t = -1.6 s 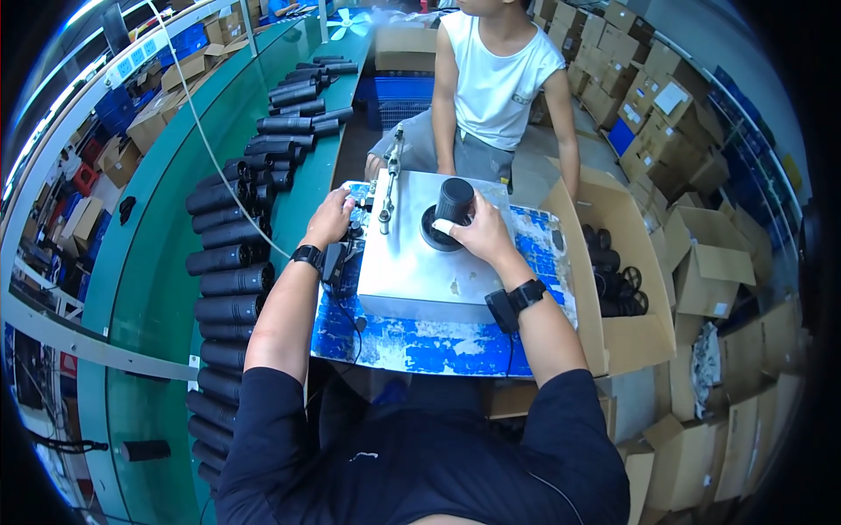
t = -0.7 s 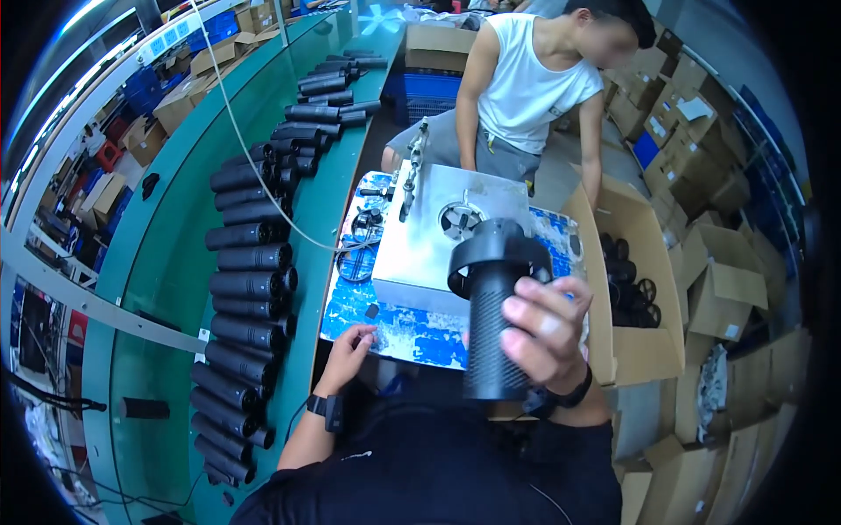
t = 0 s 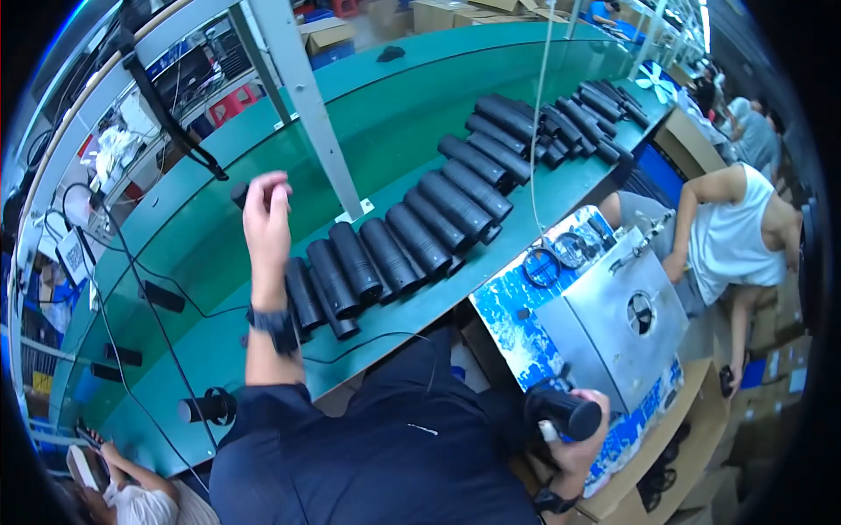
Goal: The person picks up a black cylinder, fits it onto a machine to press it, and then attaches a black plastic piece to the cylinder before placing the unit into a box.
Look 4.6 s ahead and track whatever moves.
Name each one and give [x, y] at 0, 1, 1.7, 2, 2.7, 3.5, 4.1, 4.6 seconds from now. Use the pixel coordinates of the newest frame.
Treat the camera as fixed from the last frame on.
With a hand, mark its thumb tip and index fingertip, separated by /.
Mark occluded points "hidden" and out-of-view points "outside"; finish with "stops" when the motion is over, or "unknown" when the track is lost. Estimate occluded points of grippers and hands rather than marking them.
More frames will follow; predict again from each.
black perforated cylinder with ring: [562, 411] [433, 515] [417, 501] [425, 506] hidden hidden hidden hidden
black perforated cylinder: [244, 197] hidden [368, 237] [401, 246] [592, 439] [613, 384] [662, 383] [672, 309]
left hand: [293, 192]/[292, 179] [443, 204]/[453, 180] [355, 188]/[344, 151] [394, 200]/[385, 162] [580, 402]/[601, 375] [566, 392]/[579, 364] [615, 322]/[622, 316] [624, 323]/[631, 318]
right hand: [542, 424]/[587, 401] [435, 507]/[431, 522] [415, 505]/[421, 515] [420, 514]/[426, 520] [542, 437]/[561, 418] [596, 382]/[614, 372] [654, 381]/[668, 363] [645, 318]/[655, 307]

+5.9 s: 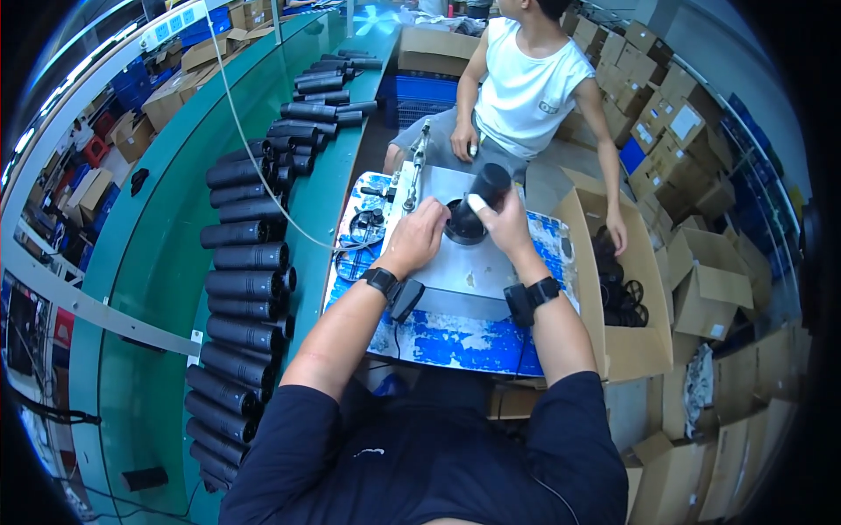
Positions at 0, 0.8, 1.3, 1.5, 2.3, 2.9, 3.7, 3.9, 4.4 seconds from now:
black perforated cylinder: [484, 194] [471, 203] [469, 201] [471, 202] [416, 381] [513, 372] [498, 480] [489, 484] [495, 471]
black perforated cylinder: hidden hidden [150, 311] [150, 311] [150, 311] [108, 405] [376, 350] [368, 355] [366, 368]
black plastic spoked ring: [463, 223] [460, 224] [459, 221] [462, 223] [398, 332] [475, 352] hidden hidden hidden
left hand: [443, 218]/[445, 217] [378, 175]/[375, 174] [366, 191]/[361, 185] [371, 251]/[371, 234] [143, 306]/[129, 289] [96, 434]/[92, 433] [406, 333]/[396, 294] [401, 340]/[390, 302] [403, 356]/[387, 315]
right hand: [476, 198]/[488, 180] [461, 220]/[476, 190] [456, 215]/[475, 194] [460, 209]/[476, 192] [416, 392]/[421, 391] [489, 393]/[521, 351] [487, 480]/[497, 491] [480, 487]/[494, 494] [491, 476]/[505, 471]

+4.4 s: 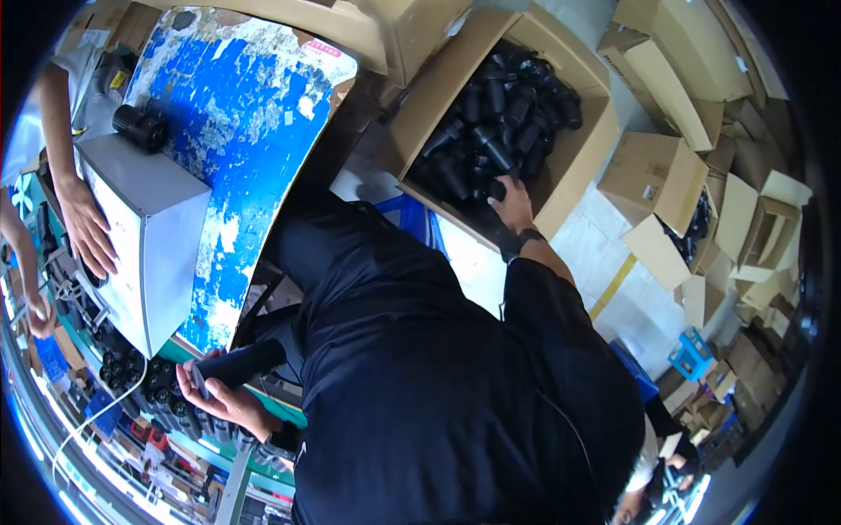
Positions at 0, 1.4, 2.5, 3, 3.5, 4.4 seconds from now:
black perforated cylinder: [239, 366] [202, 343] [49, 196] [85, 183] [81, 185] [79, 238]
black plastic spoked ring: [92, 266] [92, 266] [88, 271] [105, 229] [105, 234] [99, 257]
left hand: [205, 383]/[177, 369] [151, 384]/[137, 340] [112, 275]/[101, 270] [118, 252]/[110, 247] [116, 255]/[105, 247] [93, 294]/[81, 294]
right hand: [495, 199]/[502, 178] [336, 179]/[324, 171] [49, 226]/[33, 206] [100, 205]/[97, 187] [101, 205]/[87, 185] [86, 265]/[63, 227]

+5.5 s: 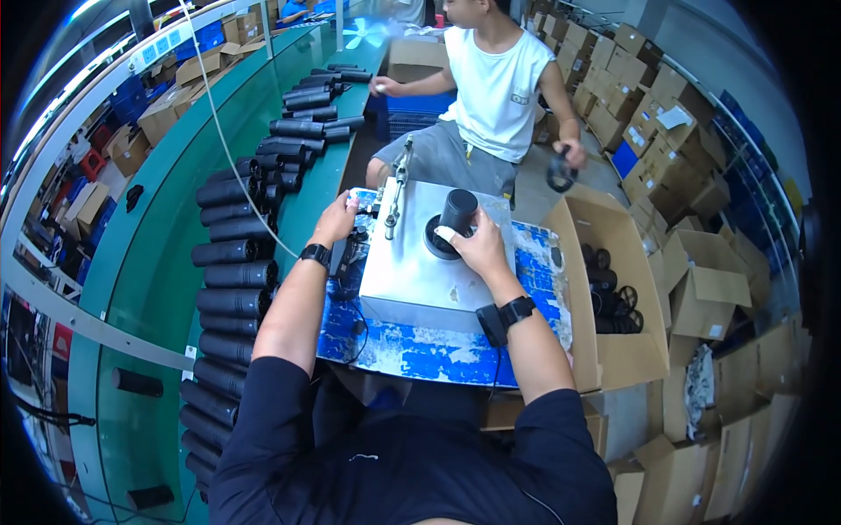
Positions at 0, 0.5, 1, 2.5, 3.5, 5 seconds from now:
black perforated cylinder: [455, 218] [623, 201] [548, 366] [479, 453] hidden hidden
black perforated cylinder: hidden hidden hidden hidden [118, 363] [435, 351]
black plastic spoked ring: [445, 238] [553, 185] [565, 317] hidden hidden hidden
left hand: [354, 201]/[347, 195] [366, 345]/[369, 335] [368, 335]/[371, 330] [353, 322]/[356, 318] [123, 360]/[116, 352] [442, 353]/[431, 320]
right hand: [442, 233]/[463, 210] [611, 219]/[621, 164] [533, 376]/[560, 377] [468, 461]/[468, 463] [430, 384]/[422, 372] [416, 373]/[435, 331]

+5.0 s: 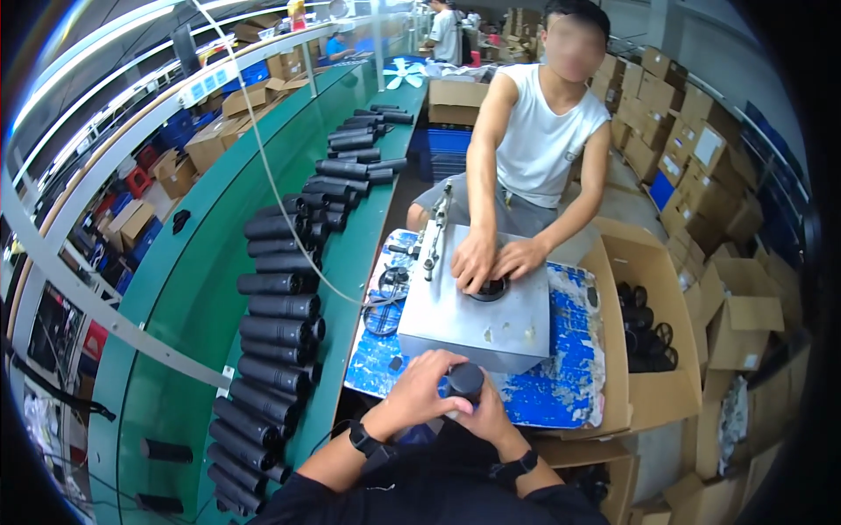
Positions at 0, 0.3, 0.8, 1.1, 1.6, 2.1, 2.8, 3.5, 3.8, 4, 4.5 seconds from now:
black perforated cylinder: [463, 388] [506, 391] [541, 380] [540, 260] [512, 246] [527, 244] [493, 255] stops
left hand: [469, 391]/[459, 358] [452, 323]/[449, 319] [464, 317]/[461, 310] [479, 304]/[479, 290] [484, 298]/[485, 287] [487, 299]/[488, 288] [467, 283]/[462, 280] [408, 236]/[405, 238] [402, 243]/[398, 245] [405, 242]/[401, 246] [395, 246]/[389, 243]
right hand: [444, 409]/[464, 369] [482, 399]/[507, 374] [530, 386]/[555, 356] [528, 282]/[525, 272] [505, 275]/[508, 258] [517, 248]/[509, 225] [483, 264]/[507, 237] [486, 277]/[500, 242] [483, 280]/[495, 250] [487, 278]/[506, 251] [483, 278]/[496, 255]

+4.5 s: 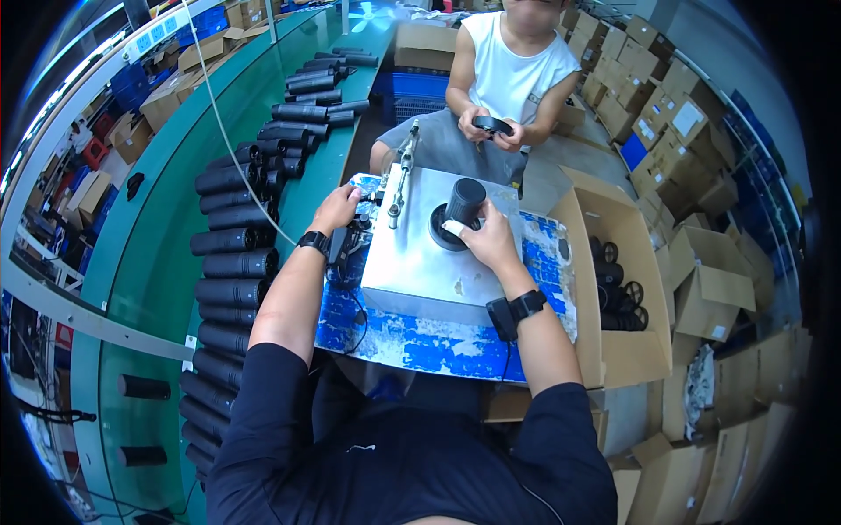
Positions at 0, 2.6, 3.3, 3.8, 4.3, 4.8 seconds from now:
black perforated cylinder: hidden [151, 359] [136, 371] [361, 380] [513, 208] [486, 188]
left hand: [357, 192]/[351, 188] [239, 376]/[238, 365] [133, 360]/[108, 365] [393, 388]/[367, 332] [448, 248]/[451, 234] [449, 247]/[461, 240]
right hand: [453, 226]/[467, 201] [412, 407]/[410, 399] [495, 400]/[495, 401] [404, 380]/[406, 334] [508, 221]/[521, 189] [480, 230]/[478, 204]

